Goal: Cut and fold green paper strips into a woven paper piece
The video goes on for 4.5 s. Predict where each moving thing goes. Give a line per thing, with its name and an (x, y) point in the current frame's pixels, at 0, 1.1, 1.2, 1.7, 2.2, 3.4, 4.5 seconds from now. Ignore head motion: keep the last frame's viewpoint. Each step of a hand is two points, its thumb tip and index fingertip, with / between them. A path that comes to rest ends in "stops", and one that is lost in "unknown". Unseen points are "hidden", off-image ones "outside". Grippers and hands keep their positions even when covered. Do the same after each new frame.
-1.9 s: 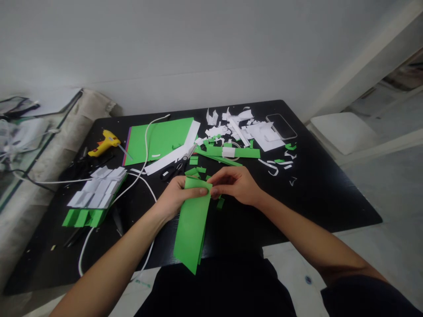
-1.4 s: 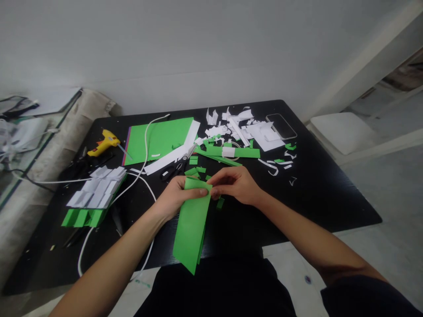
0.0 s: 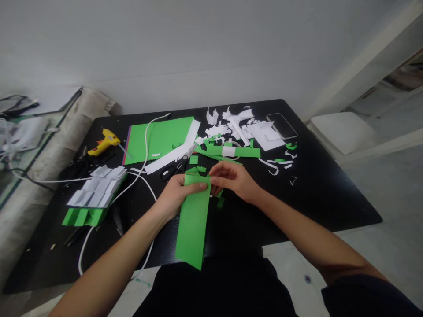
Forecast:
folded green paper sheet: (193, 220) (199, 213) (197, 216) (197, 211) (208, 209) (207, 195) (211, 181)
left hand: (209, 186)/(207, 185) (197, 170)/(195, 176) (196, 169)/(194, 174) (199, 171)/(196, 176) (207, 184)/(204, 189) (187, 163)/(186, 170) (202, 179)/(198, 188)
right hand: (209, 182)/(211, 177) (212, 175)/(219, 180) (213, 174)/(219, 180) (214, 172)/(220, 178) (215, 165)/(218, 172) (205, 185)/(211, 187) (211, 169)/(214, 176)

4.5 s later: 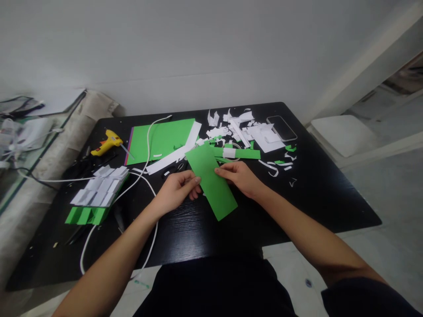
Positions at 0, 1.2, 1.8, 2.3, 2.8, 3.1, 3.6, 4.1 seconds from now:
folded green paper sheet: (211, 181) (204, 174) (194, 186) (192, 185) (192, 191) (194, 192) (211, 214) (195, 181)
left hand: (203, 179)/(199, 189) (199, 176)/(196, 182) (204, 180)/(198, 170) (205, 179)/(193, 165) (185, 164)/(174, 153) (181, 162)/(170, 154) (203, 177)/(194, 171) (171, 157)/(161, 153)
right hand: (212, 169)/(215, 177) (211, 170)/(212, 177) (205, 183)/(205, 191) (205, 185)/(203, 192) (202, 191)/(203, 197) (204, 192)/(207, 199) (204, 189)/(214, 199) (212, 175)/(213, 183)

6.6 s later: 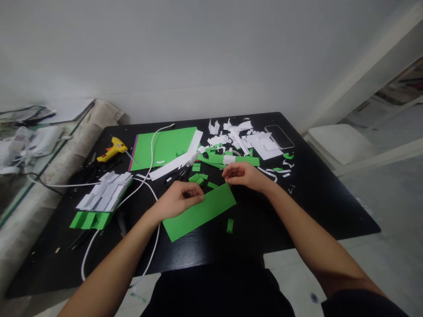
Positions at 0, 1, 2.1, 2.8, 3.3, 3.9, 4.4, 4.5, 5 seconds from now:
folded green paper sheet: (200, 212) (200, 214) (218, 190) (203, 215) (209, 206) (219, 189) (218, 201) (220, 206) (215, 195)
left hand: (204, 197)/(202, 202) (207, 196)/(205, 200) (191, 188)/(190, 192) (206, 194)/(208, 196) (200, 196)/(201, 199) (191, 186)/(188, 191) (197, 178)/(194, 181) (200, 181)/(198, 184) (190, 173)/(188, 176)
right hand: (226, 183)/(223, 177) (226, 175)/(224, 171) (230, 166)/(231, 168) (211, 189)/(215, 190) (218, 184)/(220, 184) (232, 167)/(233, 169) (221, 191)/(223, 191) (219, 193)/(221, 192) (222, 187)/(224, 186)

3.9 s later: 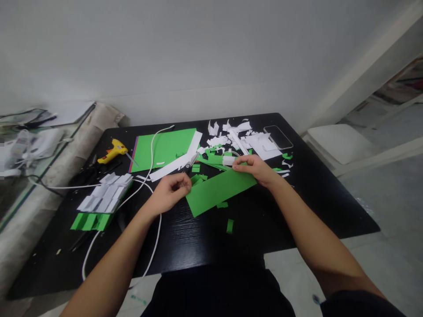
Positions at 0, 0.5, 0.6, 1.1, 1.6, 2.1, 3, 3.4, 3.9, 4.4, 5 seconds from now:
folded green paper sheet: (219, 189) (218, 202) (221, 206) (215, 196) (178, 162) (184, 161) (208, 187) (204, 210) (209, 202) (224, 181) (214, 214)
small white paper scrap: hidden hidden hidden hidden (207, 202) (206, 198) hidden hidden hidden hidden (215, 184)
left hand: (191, 187)/(189, 191) (197, 179)/(195, 182) (201, 182)/(198, 185) (190, 174)/(189, 177) (150, 154)/(149, 163) (160, 161)/(149, 169) (191, 181)/(190, 182) (207, 193)/(203, 198) (204, 191)/(201, 194) (193, 192)/(192, 194) (207, 189)/(211, 194)
right hand: (231, 168)/(233, 169) (221, 192)/(223, 191) (219, 194)/(221, 193) (222, 187)/(224, 187) (234, 232)/(236, 236) (212, 202)/(206, 194) (221, 171)/(222, 167) (209, 185)/(216, 189) (215, 178)/(218, 180) (235, 157)/(235, 158) (226, 177)/(227, 177)

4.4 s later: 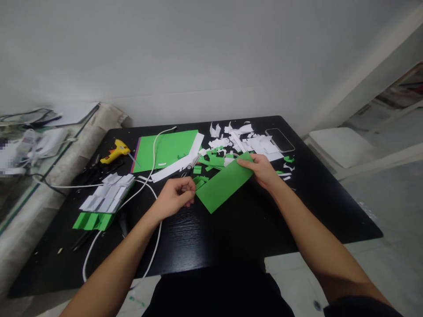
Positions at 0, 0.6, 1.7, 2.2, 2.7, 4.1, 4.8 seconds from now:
folded green paper sheet: (225, 183) (215, 216) (202, 194) (206, 192) (209, 182) (213, 175) (213, 181)
left hand: (194, 194)/(193, 195) (208, 191)/(212, 196) (207, 191)/(210, 186) (208, 194)/(212, 185) (209, 194)/(204, 178) (195, 176)/(195, 170) (188, 177)/(188, 172)
right hand: (236, 160)/(236, 161) (227, 179)/(228, 179) (226, 169)/(224, 166) (226, 170)/(228, 163) (233, 167)/(229, 163) (229, 166)/(231, 165) (231, 172)/(228, 166)

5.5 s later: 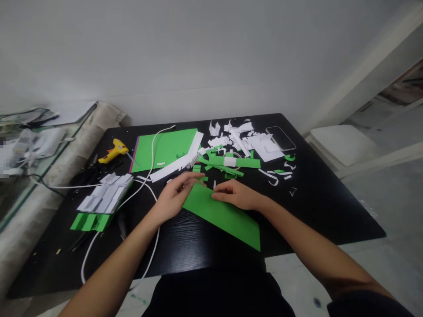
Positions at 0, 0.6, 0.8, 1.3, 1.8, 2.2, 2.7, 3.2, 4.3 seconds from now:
folded green paper sheet: (221, 215) (223, 220) (209, 203) (209, 200) (204, 226) (204, 221) (201, 231) (222, 190) (205, 219)
left hand: (199, 182)/(205, 178) (206, 190)/(204, 197) (193, 179)/(190, 183) (197, 195)/(195, 197) (208, 199)/(206, 204) (207, 198)/(205, 202) (211, 195)/(208, 199) (203, 191)/(199, 195) (207, 194)/(206, 197)
right hand: (208, 197)/(212, 204) (206, 199)/(211, 207) (213, 192)/(218, 201) (223, 176)/(225, 179) (213, 192)/(216, 190) (217, 184)/(220, 184) (208, 196)/(212, 195) (233, 163)/(235, 163) (211, 187)/(214, 186)

